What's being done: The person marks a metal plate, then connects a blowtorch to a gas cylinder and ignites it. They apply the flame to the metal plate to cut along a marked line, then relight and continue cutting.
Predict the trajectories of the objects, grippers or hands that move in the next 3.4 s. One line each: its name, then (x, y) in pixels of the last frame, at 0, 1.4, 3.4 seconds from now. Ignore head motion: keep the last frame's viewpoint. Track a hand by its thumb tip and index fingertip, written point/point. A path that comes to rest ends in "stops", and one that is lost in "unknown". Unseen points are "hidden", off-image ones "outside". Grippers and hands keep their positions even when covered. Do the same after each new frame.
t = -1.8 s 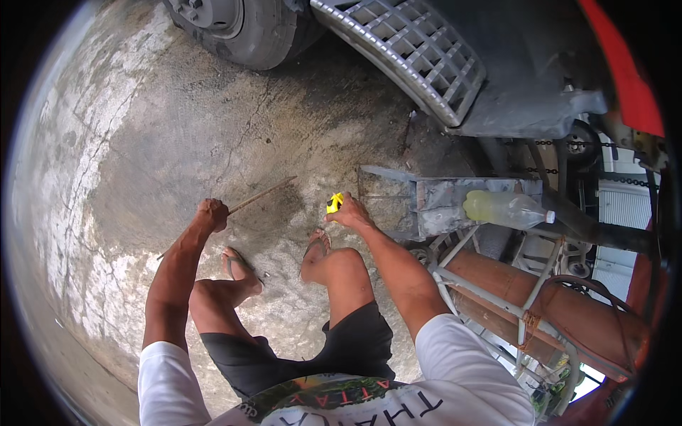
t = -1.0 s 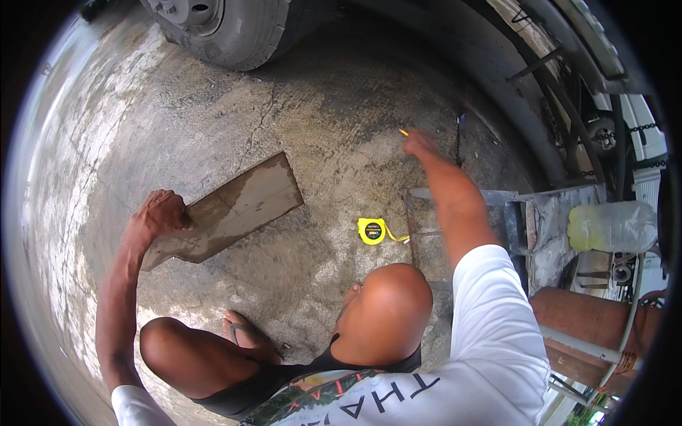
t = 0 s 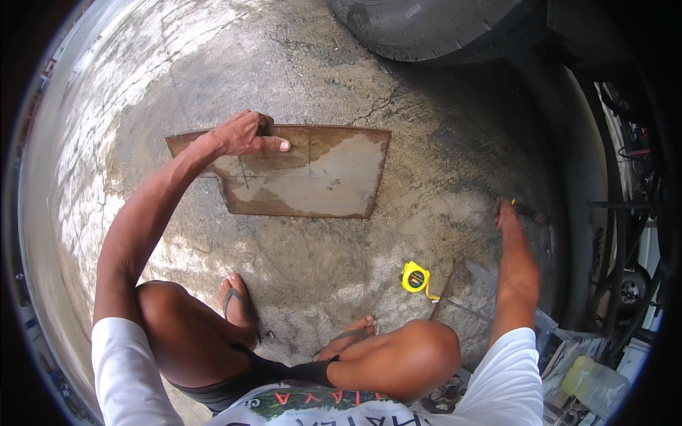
rusty notched metal plate: (293, 173) (316, 219) (285, 194)
yellow pencil: (513, 202) hidden (439, 298)
short dark metal bar: (527, 213) hidden (297, 129)
left hand: (286, 151)/(261, 137) (323, 188)/(301, 161) (200, 199)/(201, 179)
right hand: (499, 195)/(498, 204) (405, 222)/(397, 218) (415, 304)/(431, 302)

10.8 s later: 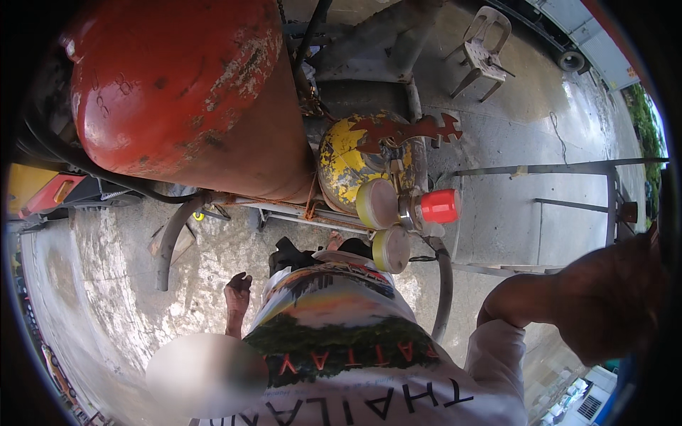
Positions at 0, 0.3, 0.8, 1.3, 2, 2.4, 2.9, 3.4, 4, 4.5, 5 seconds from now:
yellow pencil: hidden (280, 253) (373, 136) (365, 133) (367, 137) (371, 105) (396, 113) (394, 114) (411, 107) (423, 100) (411, 90)
rusty flat valve wrench: (405, 130) (405, 130) (403, 136) (389, 130) (395, 128) (405, 134) (408, 156) (404, 156) (408, 136) (414, 128) (405, 126)
left hand: (249, 278)/(249, 279) (296, 278)/(301, 224) (363, 126)/(361, 110) (382, 141)/(370, 161) (382, 144)/(374, 159) (388, 117)/(377, 127) (386, 115)/(370, 113) (380, 111)/(368, 117) (398, 111)/(378, 111) (404, 105)/(388, 100) (395, 99)/(374, 96)

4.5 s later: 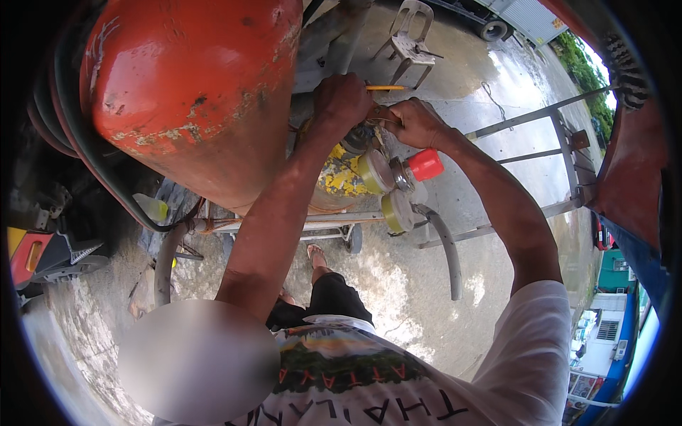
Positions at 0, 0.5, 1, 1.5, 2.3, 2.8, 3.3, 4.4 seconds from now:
yellow pencil: (384, 87) (372, 80) (365, 86) (371, 87) (369, 74) (358, 106) (345, 133) outside
rusty flat valve wrench: (380, 113) (373, 111) (378, 115) (382, 112) (375, 96) (364, 114) (379, 109) (379, 109)
left hand: (369, 94)/(352, 93) (360, 91)/(339, 91) (356, 90)/(335, 94) (363, 87)/(340, 89) (353, 88)/(339, 85) (355, 121)/(336, 129) (331, 126)/(316, 124) unknown
right hand: (387, 128)/(390, 124) (378, 124)/(387, 120) (403, 98)/(395, 112) (390, 91)/(400, 114) (377, 71)/(391, 85) (347, 72)/(363, 80) (331, 21)/(343, 30) outside

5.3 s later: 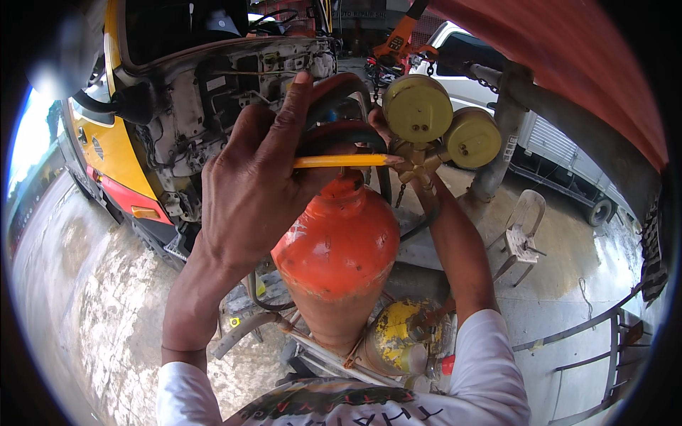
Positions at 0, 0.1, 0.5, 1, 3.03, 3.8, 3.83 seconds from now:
yellow pencil: (343, 161) (333, 137) (302, 114) (265, 88) hidden hidden hidden
red and green twin gas hose: (336, 130) (331, 133) (319, 132) (314, 129) (233, 208) (177, 241) (171, 238)
left hand: (325, 164)/(316, 81) (322, 165)/(309, 82) (335, 154)/(316, 88) (327, 171)/(303, 77) (236, 73)/(240, 67) (162, 150)/(165, 123) (157, 155)/(160, 127)
right hand: (378, 114)/(361, 102) (370, 116)/(354, 106) (394, 161)/(380, 158) (380, 172)/(369, 162) (333, 103)/(356, 96) (340, 88)/(331, 68) (336, 90)/(326, 69)

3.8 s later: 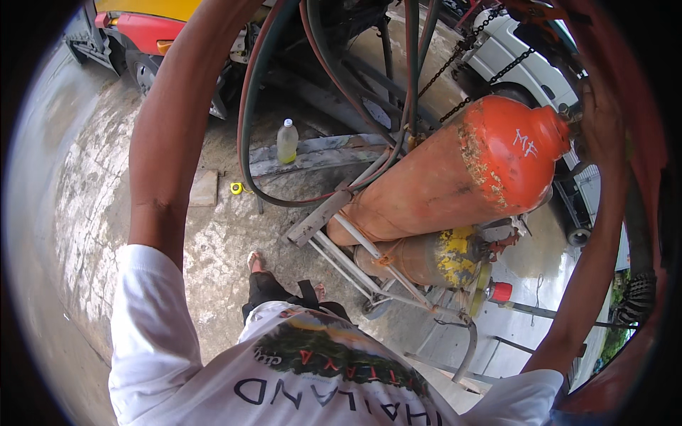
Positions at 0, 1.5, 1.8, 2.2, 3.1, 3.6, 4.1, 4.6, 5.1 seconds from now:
yellow pencil: hidden (203, 199) (216, 199) (230, 205) (202, 139) (331, 157) (383, 170) (375, 171) (409, 106)
red and green twin gas hose: (323, 66) (293, 147) (290, 153) (299, 157) (287, 123) (296, 204) (296, 220) (303, 195) (303, 179)
brass cutting torch: hidden (393, 152) (403, 149) (412, 148) (411, 146) (406, 144) (408, 145) (408, 141) (396, 126)
left hand: outside (218, 200)/(225, 198) (229, 198)/(230, 196) (242, 212)/(239, 192) (214, 142)/(216, 163) (330, 161)/(333, 161) (384, 171)/(384, 164) (374, 175)/(376, 174) (408, 109)/(408, 108)
right hand: (585, 81)/(581, 57) (393, 147)/(382, 151) (390, 150)/(381, 157) (408, 150)/(398, 149) (421, 164)/(400, 148) (412, 170)/(394, 153) (402, 170)/(390, 154) (401, 155)/(388, 146) (385, 146)/(372, 143)

